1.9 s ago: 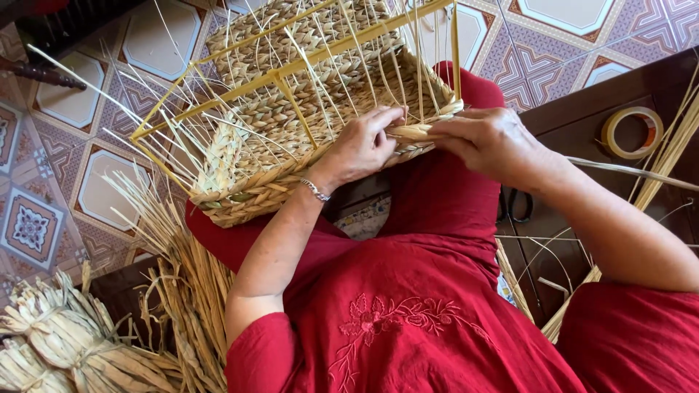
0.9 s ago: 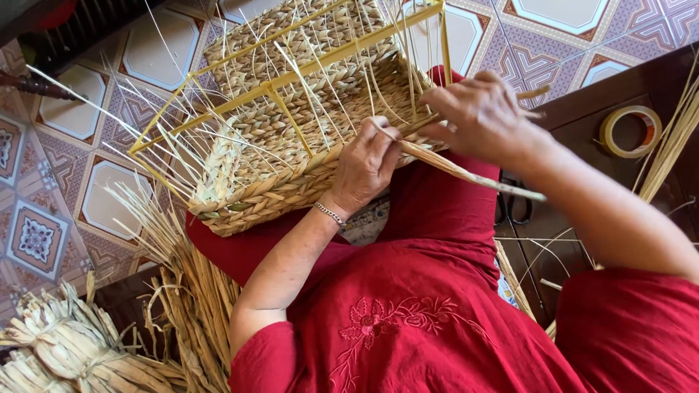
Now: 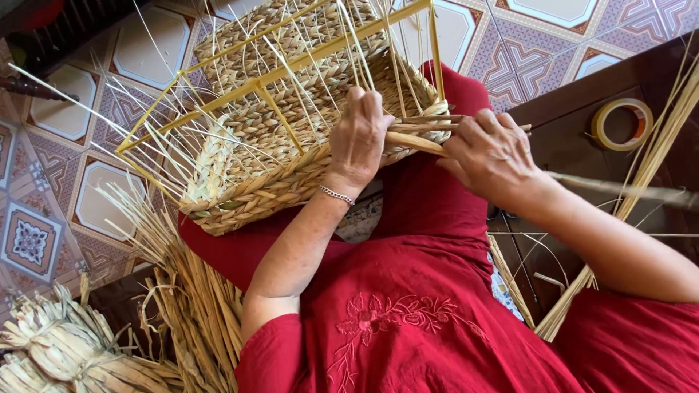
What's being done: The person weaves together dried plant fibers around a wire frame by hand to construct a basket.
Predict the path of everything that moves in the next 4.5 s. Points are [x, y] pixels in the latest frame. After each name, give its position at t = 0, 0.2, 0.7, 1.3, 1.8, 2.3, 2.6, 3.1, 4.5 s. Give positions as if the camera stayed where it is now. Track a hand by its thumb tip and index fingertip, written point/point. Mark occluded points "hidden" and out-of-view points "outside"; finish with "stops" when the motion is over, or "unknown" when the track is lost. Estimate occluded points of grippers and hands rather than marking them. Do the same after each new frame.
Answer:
pale dried fiber strand: [557, 177] [461, 132] [589, 70] [552, 104] [539, 93] [543, 92] [547, 94] [507, 140] [440, 138]
left hand: [391, 110]/[377, 93] [392, 119]/[399, 101] [422, 132]/[406, 128] [398, 124]/[395, 124] [404, 103]/[396, 88] [412, 134]/[419, 95] [412, 126]/[419, 110] [431, 129]/[417, 107] [188, 287]/[176, 286]
right hand: [440, 165]/[451, 149] [467, 142]/[481, 133] [455, 100]/[469, 105] [420, 118]/[444, 111] [451, 133]/[449, 119] [450, 110]/[448, 105] [446, 98]/[447, 93] [443, 114]/[448, 108] [429, 100]/[435, 109]

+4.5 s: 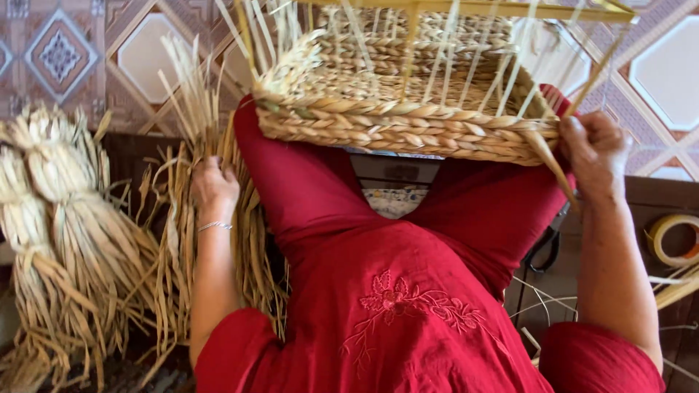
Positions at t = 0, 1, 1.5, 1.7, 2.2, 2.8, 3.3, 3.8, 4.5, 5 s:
woven basket on yellow wire frame: [410, 82] [441, 68] [450, 74] [448, 76] [464, 77] [464, 78] [454, 80] [451, 85] [445, 77] [437, 68]
long dried fiber strand: hidden [500, 146] outside outside outside outside [628, 165] [612, 170] [613, 196] [622, 190]
pale dried fiber strand: [552, 164] [650, 243] [656, 240] [655, 242] [629, 227] hidden hidden hidden hidden hidden
left hand: [229, 167]/[218, 160] [475, 170]/[469, 160] [554, 135]/[566, 109] [564, 135]/[570, 120] [555, 150]/[547, 152] [572, 128]/[605, 66] [581, 143]/[601, 121] [576, 134]/[576, 127] [600, 124]/[573, 129] [604, 114]/[579, 120]
right hand: [569, 122]/[567, 133] [545, 164]/[546, 152] outside outside [582, 151]/[608, 149] [588, 186]/[617, 162] [668, 128]/[695, 118] [631, 106]/[620, 88] [663, 146]/[658, 143] [689, 148]/[674, 142]

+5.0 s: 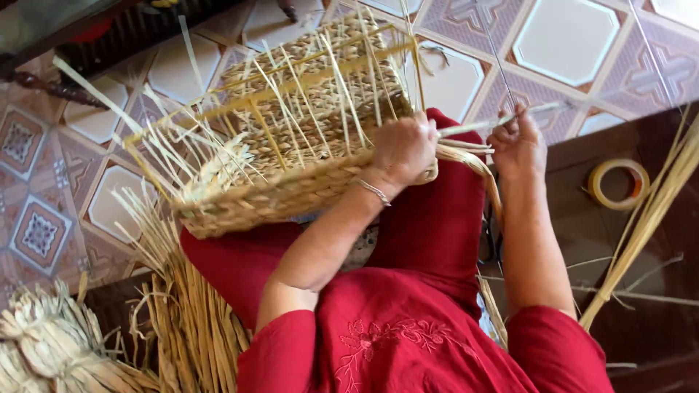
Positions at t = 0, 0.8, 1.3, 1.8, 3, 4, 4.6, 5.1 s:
woven basket on yellow wire frame: [295, 142] [263, 141] [259, 171] [252, 164] [249, 166] [271, 152] [256, 163] [258, 160]
long dried fiber strand: [481, 169] [300, 277] [308, 279] [233, 203] [260, 192] [326, 170] [325, 208] [324, 244]
left hand: [433, 121]/[421, 132] [184, 210]/[181, 217] [215, 208]/[211, 216] [219, 201]/[221, 215] [224, 218]/[215, 205] [247, 183]/[251, 178] [255, 220]/[250, 212] [250, 211]/[237, 200]
right hand: [528, 109]/[517, 109] [358, 158]/[376, 121] [286, 297]/[283, 273] [238, 211]/[232, 207] [272, 182]/[297, 178] [251, 242]/[260, 228] [259, 208]/[256, 203] [261, 200]/[270, 195]

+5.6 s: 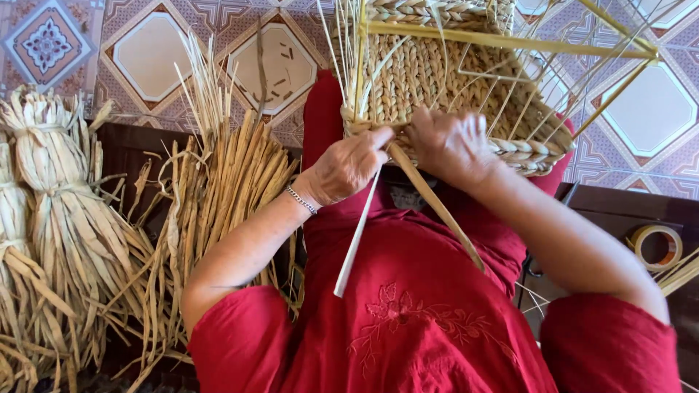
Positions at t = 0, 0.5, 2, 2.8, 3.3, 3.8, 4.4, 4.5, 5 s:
woven basket on yellow wire frame: [453, 90] [445, 92] [404, 104] [390, 104] [432, 98] [460, 95] [464, 96] [462, 97] [457, 97]
long dried fiber strand: hidden hidden hidden [256, 185] [322, 201] [550, 190] [542, 151] [535, 150] [535, 163]
left hand: [382, 149]/[373, 156] [393, 113]/[389, 108] [233, 195]/[242, 197] [257, 200]/[258, 193] [269, 203]/[268, 197] [370, 148]/[371, 120] [396, 152]/[390, 149] [389, 153]/[389, 130] [398, 122]/[398, 114]
right hand: [412, 124]/[424, 133] [437, 146]/[441, 137] [385, 142]/[384, 136] [377, 150]/[371, 142] [372, 149]/[361, 148] outside [424, 145]/[437, 141] [415, 142]/[428, 137] [441, 150]/[449, 143]

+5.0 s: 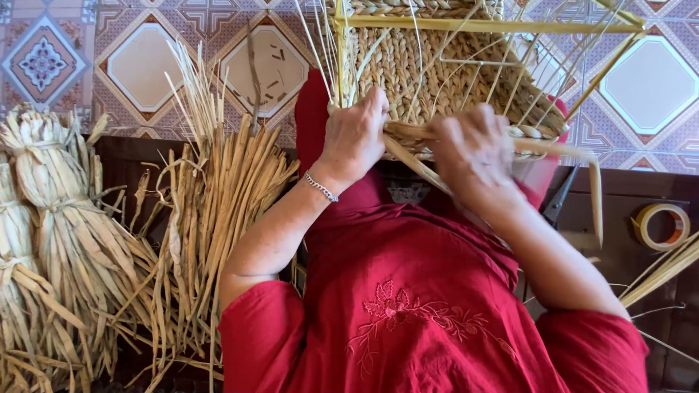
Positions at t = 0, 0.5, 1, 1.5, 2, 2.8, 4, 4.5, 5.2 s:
woven basket on yellow wire frame: [442, 82] [445, 83] [449, 84] [449, 82] [446, 84] [443, 80] [455, 83] [456, 79] [444, 79]
long dried fiber strand: [524, 145] [522, 135] [548, 153] [503, 183] [597, 219] [465, 161] [554, 149] [556, 180] hidden
left hand: [385, 111]/[384, 103] [389, 114]/[399, 100] [383, 137]/[409, 111] [410, 132]/[415, 116] [399, 131]/[391, 136] [404, 125]/[429, 109] [422, 142]/[426, 132] [436, 98]/[428, 98] [434, 132]/[444, 112]
right hand: [429, 138]/[436, 130] [598, 174]/[627, 156] [477, 160]/[470, 152] [471, 128]/[475, 129] [419, 123]/[445, 120] [480, 171]/[483, 148] [445, 126]/[467, 120] [461, 137]/[478, 130] [496, 115]/[521, 115]

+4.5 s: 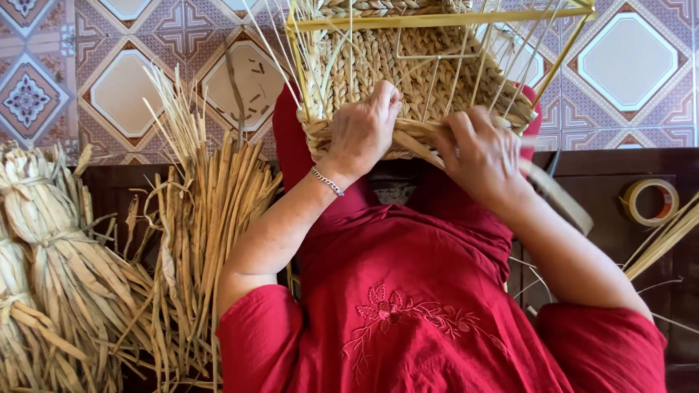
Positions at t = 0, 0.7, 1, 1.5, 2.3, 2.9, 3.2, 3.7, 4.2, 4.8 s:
woven basket on yellow wire frame: [415, 79] [404, 80] [410, 82] [409, 83] [408, 87] [417, 83] [409, 87] [430, 82] [407, 85] [413, 82]
left hand: [401, 99]/[392, 99] [404, 132]/[411, 111] [403, 112]/[402, 86] [426, 129]/[401, 143] [428, 109]/[409, 123] [429, 106]/[425, 108] [449, 115]/[444, 122] [436, 156]/[460, 127] [438, 130]/[434, 121] [436, 108]/[430, 112]
right hand: [426, 135]/[441, 126] [458, 110]/[481, 107] [434, 121]/[434, 107] [434, 98]/[424, 72] [493, 121]/[484, 127] [568, 161]/[551, 154] [465, 196]/[471, 174] [509, 132]/[506, 133] [490, 112]/[500, 107] [463, 138]/[482, 136]

